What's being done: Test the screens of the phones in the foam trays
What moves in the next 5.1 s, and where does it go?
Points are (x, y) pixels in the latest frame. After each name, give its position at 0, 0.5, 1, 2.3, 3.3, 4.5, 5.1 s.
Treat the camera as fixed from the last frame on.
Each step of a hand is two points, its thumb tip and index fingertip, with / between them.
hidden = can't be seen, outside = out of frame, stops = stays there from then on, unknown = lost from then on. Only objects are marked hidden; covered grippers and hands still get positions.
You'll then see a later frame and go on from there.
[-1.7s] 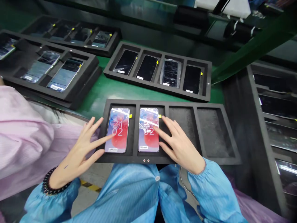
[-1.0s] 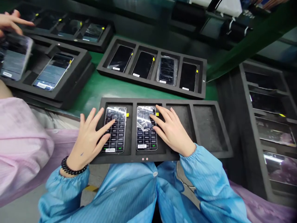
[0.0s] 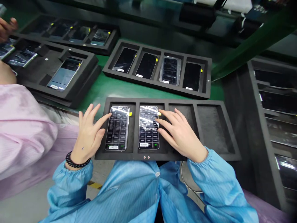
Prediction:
left hand: (104, 127)/(112, 113) (105, 126)/(115, 114) (105, 123)/(113, 113) (116, 117)/(119, 108) (105, 132)/(112, 119) (120, 120)/(125, 109) (98, 134)/(105, 115)
right hand: (159, 128)/(155, 121) (150, 119)/(148, 114) (154, 118)/(151, 113) (159, 118)/(157, 110) (147, 131)/(143, 124) (162, 135)/(157, 129) (160, 136)/(155, 128)

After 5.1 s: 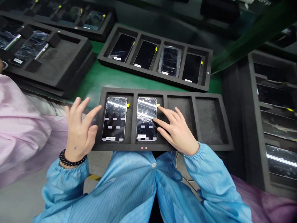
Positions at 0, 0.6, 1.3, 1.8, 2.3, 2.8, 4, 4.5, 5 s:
left hand: (94, 123)/(102, 105) (101, 132)/(108, 119) (111, 131)/(117, 116) (99, 132)/(107, 118) (102, 140)/(111, 128) (99, 150)/(109, 124) (87, 155)/(101, 133) (86, 159)/(101, 139) (85, 161)/(97, 138)
right hand: (158, 127)/(153, 120) (144, 126)/(140, 119) (153, 133)/(149, 127) (146, 134)/(143, 128) (148, 139)/(145, 134) (143, 147)/(139, 139) (156, 145)/(149, 137) (154, 142)/(148, 135) (117, 150)/(115, 140)

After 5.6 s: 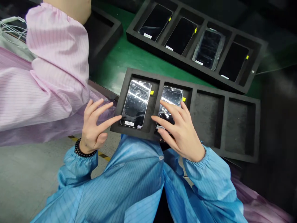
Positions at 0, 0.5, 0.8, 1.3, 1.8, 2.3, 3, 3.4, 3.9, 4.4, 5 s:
left hand: (104, 136)/(120, 116) (111, 134)/(129, 116) (126, 126)/(143, 110) (142, 102)/(148, 89) (121, 70)/(134, 64) (123, 61)/(134, 63) (125, 61)/(136, 63) stops
right hand: (156, 129)/(150, 119) (163, 133)/(156, 121) (179, 132)/(172, 126) (168, 97)/(165, 90) (180, 100)/(176, 94) (185, 104)/(181, 97) (183, 108)/(181, 100) (181, 116)/(180, 108) (180, 143)/(175, 136) (170, 103)/(166, 97) (163, 118)/(160, 113)

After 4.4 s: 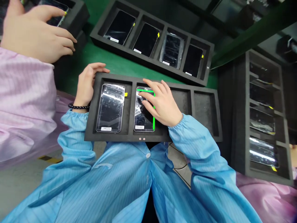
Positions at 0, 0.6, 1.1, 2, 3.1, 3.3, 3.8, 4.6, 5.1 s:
right hand: (142, 101)/(140, 96) (139, 117)/(136, 112) (140, 136)/(136, 132) (153, 114)/(149, 112) (123, 92)/(122, 90) (128, 90)/(127, 89) (124, 108)/(123, 104) (107, 95)/(104, 90) (103, 114)/(101, 108)

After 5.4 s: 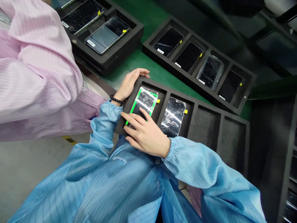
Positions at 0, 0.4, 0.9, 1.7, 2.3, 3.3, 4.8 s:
right hand: (126, 136)/(126, 130) (143, 140)/(141, 136) (188, 128)/(177, 124) (185, 115)/(182, 109) (170, 135)/(167, 128) (171, 106)/(168, 102) (170, 110)/(169, 104)

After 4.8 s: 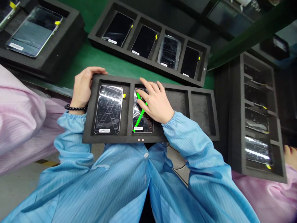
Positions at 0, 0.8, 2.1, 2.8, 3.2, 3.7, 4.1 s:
right hand: (137, 100)/(137, 94) (147, 93)/(144, 87) (146, 118)/(143, 111) (153, 137)/(150, 129) (157, 119)/(154, 115) (155, 99)/(153, 94) (154, 104)/(151, 96)

